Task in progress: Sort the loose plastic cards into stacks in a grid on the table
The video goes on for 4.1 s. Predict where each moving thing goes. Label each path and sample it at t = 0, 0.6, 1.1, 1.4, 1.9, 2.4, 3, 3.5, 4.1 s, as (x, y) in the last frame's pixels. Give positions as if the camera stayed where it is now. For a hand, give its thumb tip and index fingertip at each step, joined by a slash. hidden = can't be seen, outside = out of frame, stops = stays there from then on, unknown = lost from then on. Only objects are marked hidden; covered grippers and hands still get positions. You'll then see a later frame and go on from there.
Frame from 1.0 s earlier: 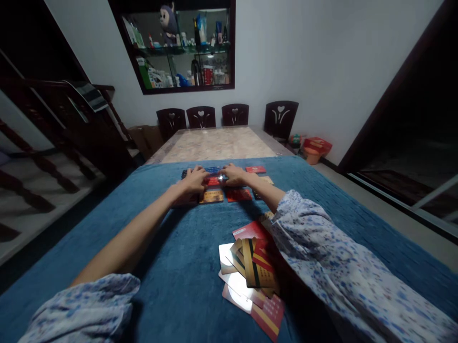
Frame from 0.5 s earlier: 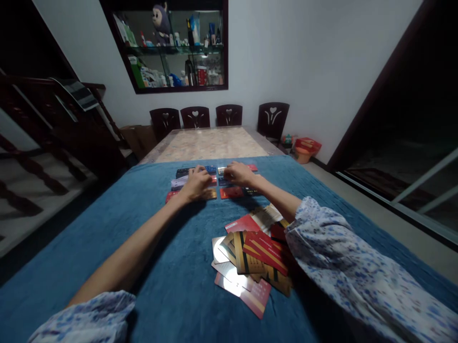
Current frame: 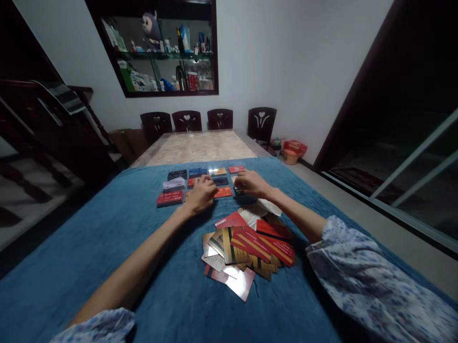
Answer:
black card with pale back: (270, 206) (270, 206) (274, 206) (276, 205) (276, 205) (276, 204) (276, 202) (275, 196) (271, 195)
left hand: (213, 192)/(217, 196) (241, 200)/(244, 206) (257, 206)/(260, 210) (259, 206)/(264, 209) (262, 207)/(266, 208) (259, 208)/(262, 209) (260, 205)/(261, 208) (260, 197)/(266, 196) (259, 198)/(267, 192)
right hand: (238, 185)/(236, 188) (266, 200)/(265, 203) (275, 210)/(270, 208) (276, 214)/(271, 209) (276, 209)/(271, 203) (275, 212)/(270, 204) (277, 209)/(274, 206) (282, 196)/(276, 195) (280, 200)/(273, 191)

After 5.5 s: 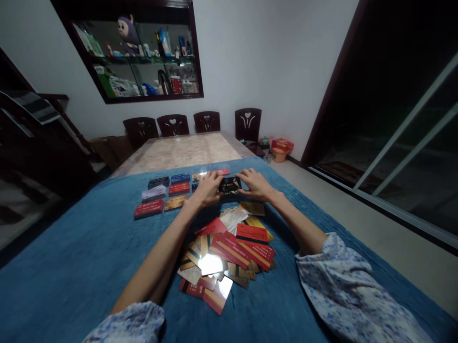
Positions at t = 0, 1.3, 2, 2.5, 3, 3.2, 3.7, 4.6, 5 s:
red card with gold emblem: (212, 228) (212, 228) (212, 228) (212, 228) (212, 228) (212, 228) (212, 227) (211, 214) (212, 214)
left hand: (221, 194)/(225, 181) (218, 201)/(222, 197) (217, 200)/(223, 196) (218, 200)/(223, 198) (218, 201)/(221, 201) (214, 206)/(215, 208) (204, 229)/(202, 232) (205, 218)/(204, 215) (207, 223)/(208, 208)
right hand: (238, 191)/(233, 178) (236, 196)/(232, 192) (236, 196)/(233, 192) (235, 195)/(232, 194) (230, 198)/(228, 201) (226, 204)/(224, 206) (216, 228)/(214, 223) (215, 214)/(213, 210) (217, 206)/(214, 208)

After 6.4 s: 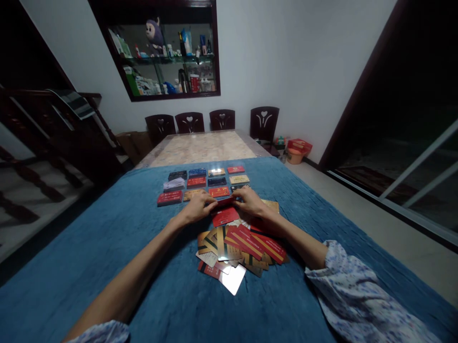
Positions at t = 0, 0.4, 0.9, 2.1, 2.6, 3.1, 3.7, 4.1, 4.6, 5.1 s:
red card with gold emblem: (225, 202) (225, 199) (229, 191) (222, 196) (223, 197) (226, 193) (233, 187) (237, 177) (238, 169) (237, 167)
left hand: (216, 204)/(216, 211) (216, 202)/(219, 204) (217, 201)/(222, 199) (211, 206)/(219, 197) (212, 206)/(217, 195) (218, 204)/(220, 188) (226, 196)/(228, 184) (230, 185)/(231, 178) (233, 175)/(232, 171) (233, 173)/(231, 171)
right hand: (233, 202)/(230, 203) (234, 202)/(229, 202) (234, 189)/(231, 189) (233, 199)/(228, 195) (234, 202)/(226, 192) (235, 199)/(230, 185) (241, 194)/(237, 181) (244, 185)/(241, 176) (244, 176)/(243, 170) (243, 173)/(242, 169)

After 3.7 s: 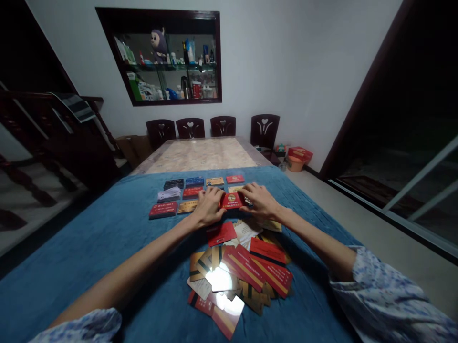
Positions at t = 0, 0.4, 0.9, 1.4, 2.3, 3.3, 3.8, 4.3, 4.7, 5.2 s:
red card with gold emblem: (232, 201) (237, 189) (237, 179) stops
left hand: (224, 209)/(227, 196) (228, 198)/(230, 189) (232, 186)/(231, 181) (232, 183)/(230, 180) (229, 186)/(229, 182) (235, 190)/(237, 185) (237, 215)/(242, 213) (234, 237)/(240, 242) (241, 231)/(242, 233) (240, 233)/(238, 236)
right hand: (241, 208)/(236, 192) (243, 198)/(241, 187) (244, 186)/(243, 180) (243, 183)/(242, 178) (241, 183)/(240, 181) (249, 183)/(245, 185) (256, 211)/(250, 212) (256, 227)/(250, 229) (255, 227)/(248, 223) (258, 229)/(247, 222)

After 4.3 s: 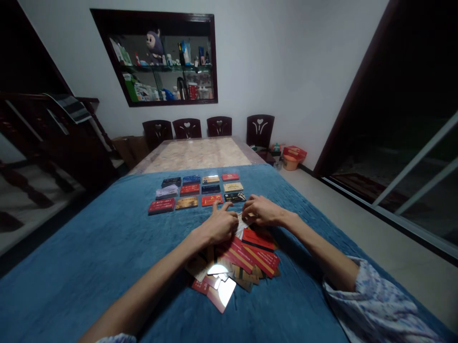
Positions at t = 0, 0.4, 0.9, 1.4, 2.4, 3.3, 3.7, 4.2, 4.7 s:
black card with pale back: (242, 222) (241, 220) (241, 218) (241, 217) (240, 208) (237, 202) (238, 198) (236, 191) (234, 195)
left hand: (228, 229)/(233, 233) (235, 223)/(236, 226) (234, 225)/(232, 228) (231, 219)/(231, 224) (230, 210)/(237, 208) (223, 207)/(233, 198) (227, 206)/(232, 191) (228, 199)/(229, 187) (227, 202)/(229, 195)
right hand: (248, 220)/(243, 222) (249, 220)/(241, 217) (251, 221)/(241, 216) (249, 214)/(242, 215) (249, 204)/(245, 203) (249, 207)/(240, 195) (248, 205)/(243, 189) (246, 198)/(239, 185) (244, 201)/(238, 191)

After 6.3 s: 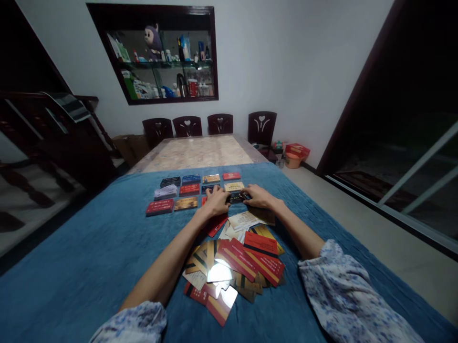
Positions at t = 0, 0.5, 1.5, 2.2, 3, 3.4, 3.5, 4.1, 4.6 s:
red card with gold print: (218, 225) (218, 225) (215, 224) (213, 226) (209, 219) (209, 218) (209, 218) (208, 210) (208, 211)
left hand: (229, 205)/(232, 199) (227, 200)/(232, 202) (205, 225)/(208, 228) (203, 230)/(209, 231) (200, 224)/(206, 223) (198, 222)/(207, 216) (199, 221)/(207, 218) (195, 217)/(202, 214) (199, 220)/(203, 218)
right hand: (244, 202)/(240, 195) (244, 194)/(242, 192) (228, 213)/(222, 211) (225, 226)/(219, 222) (220, 214)/(216, 215) (222, 212)/(216, 214) (222, 214)/(217, 215) (220, 216)/(220, 214) (217, 216)/(210, 214)

